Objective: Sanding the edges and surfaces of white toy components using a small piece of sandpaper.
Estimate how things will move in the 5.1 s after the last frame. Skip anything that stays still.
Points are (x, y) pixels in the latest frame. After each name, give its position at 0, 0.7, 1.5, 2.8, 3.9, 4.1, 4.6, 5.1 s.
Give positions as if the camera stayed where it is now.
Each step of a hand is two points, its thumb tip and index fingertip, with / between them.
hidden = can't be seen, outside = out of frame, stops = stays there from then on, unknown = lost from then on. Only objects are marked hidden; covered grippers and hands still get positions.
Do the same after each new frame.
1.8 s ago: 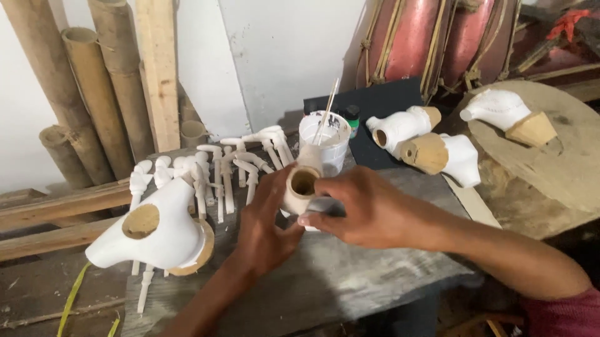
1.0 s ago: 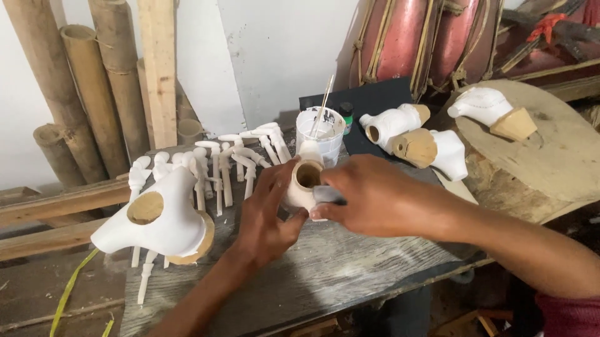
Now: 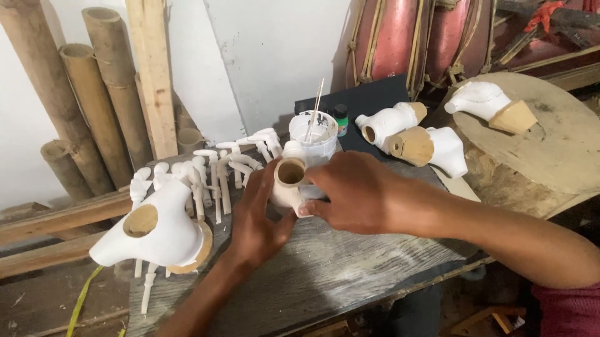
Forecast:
beige carved wooden puppet torso: (289, 185) (291, 182) (279, 185) (272, 182) stops
small gray sandpaper piece: (312, 193) (339, 167) (324, 189) (323, 187) (318, 188) (315, 192) (312, 192) (318, 191)
left hand: (297, 204)/(279, 157) (295, 204)/(273, 155) (296, 202)/(251, 148) (296, 201)/(254, 150) stops
right hand: (305, 205)/(323, 202) (325, 176)/(326, 173) (321, 191)/(315, 190) (312, 178)/(323, 183) (311, 179)/(320, 188) (312, 185)/(318, 189) (315, 186)/(319, 191) (318, 184)/(321, 187)

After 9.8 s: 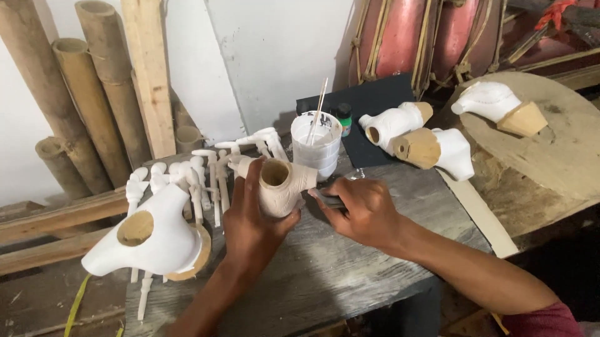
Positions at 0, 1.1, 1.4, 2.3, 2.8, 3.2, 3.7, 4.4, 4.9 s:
beige carved wooden puppet torso: (279, 188) (279, 189) (279, 190) (281, 190) (281, 190) (281, 190) (280, 189) (280, 186) (292, 201)
small gray sandpaper piece: (330, 200) (331, 202) (332, 202) (339, 201) (341, 187) (335, 189) (334, 189) (333, 187) (329, 190)
left hand: (301, 204)/(261, 156) (301, 208)/(262, 156) (300, 209)/(262, 158) (301, 208)/(263, 157) (301, 207)/(265, 157) (298, 207)/(263, 157) (299, 207)/(261, 156) (300, 207)/(255, 152) (306, 218)/(268, 161)
right hand: (317, 194)/(328, 194) (313, 197)/(326, 198) (318, 199)/(328, 200) (317, 192)/(334, 199) (346, 172)/(330, 168) (312, 191)/(317, 170) (317, 194)/(317, 171) (316, 190)/(318, 168) (314, 188)/(316, 165)

